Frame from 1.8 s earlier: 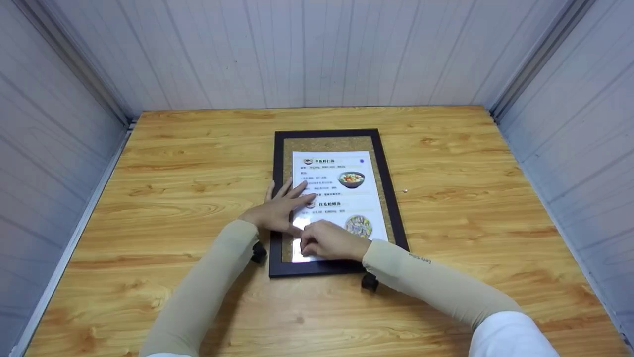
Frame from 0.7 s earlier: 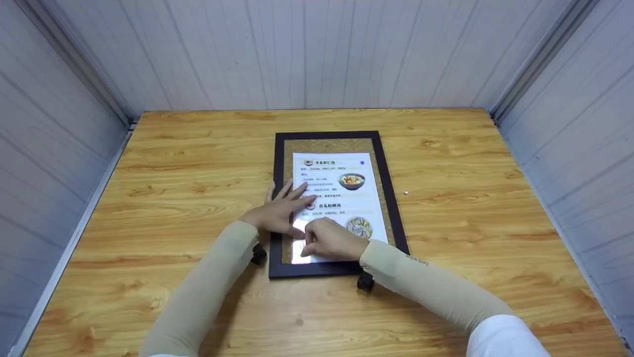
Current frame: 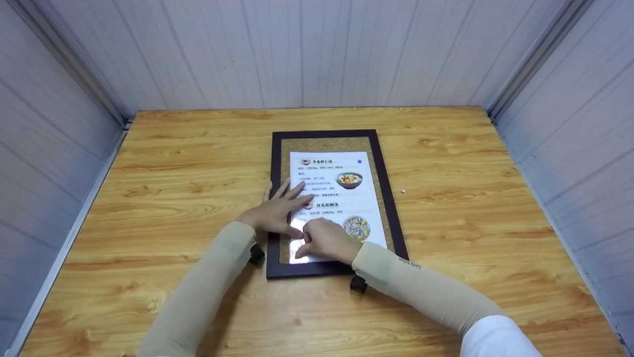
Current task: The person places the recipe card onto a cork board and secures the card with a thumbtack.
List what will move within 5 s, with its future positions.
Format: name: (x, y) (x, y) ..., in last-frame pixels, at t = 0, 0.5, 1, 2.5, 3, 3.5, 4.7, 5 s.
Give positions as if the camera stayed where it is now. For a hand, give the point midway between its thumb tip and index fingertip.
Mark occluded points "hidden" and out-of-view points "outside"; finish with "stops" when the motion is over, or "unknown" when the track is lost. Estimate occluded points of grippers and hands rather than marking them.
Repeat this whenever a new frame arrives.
right hand: (299, 252) (300, 252) (299, 251) (342, 194) (389, 179) (399, 187) (405, 184) (404, 186)

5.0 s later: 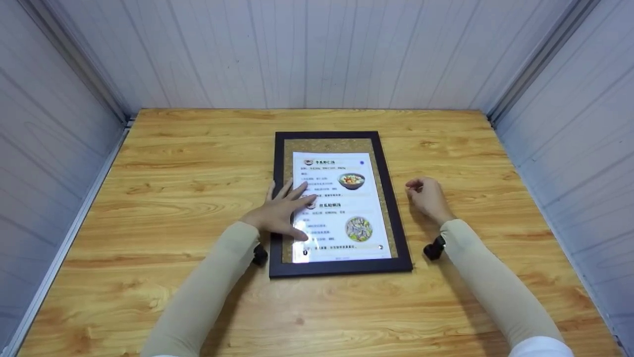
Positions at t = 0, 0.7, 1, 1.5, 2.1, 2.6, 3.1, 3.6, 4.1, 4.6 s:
metal thumbtack: (408, 188) (406, 188) (406, 189) (407, 191) (408, 183) (403, 182) (402, 180) (391, 170) (368, 163) (348, 160)
right hand: (406, 187) (403, 186) (404, 187) (403, 189) (404, 182) (400, 182) (399, 180) (386, 169) (366, 164) (346, 160)

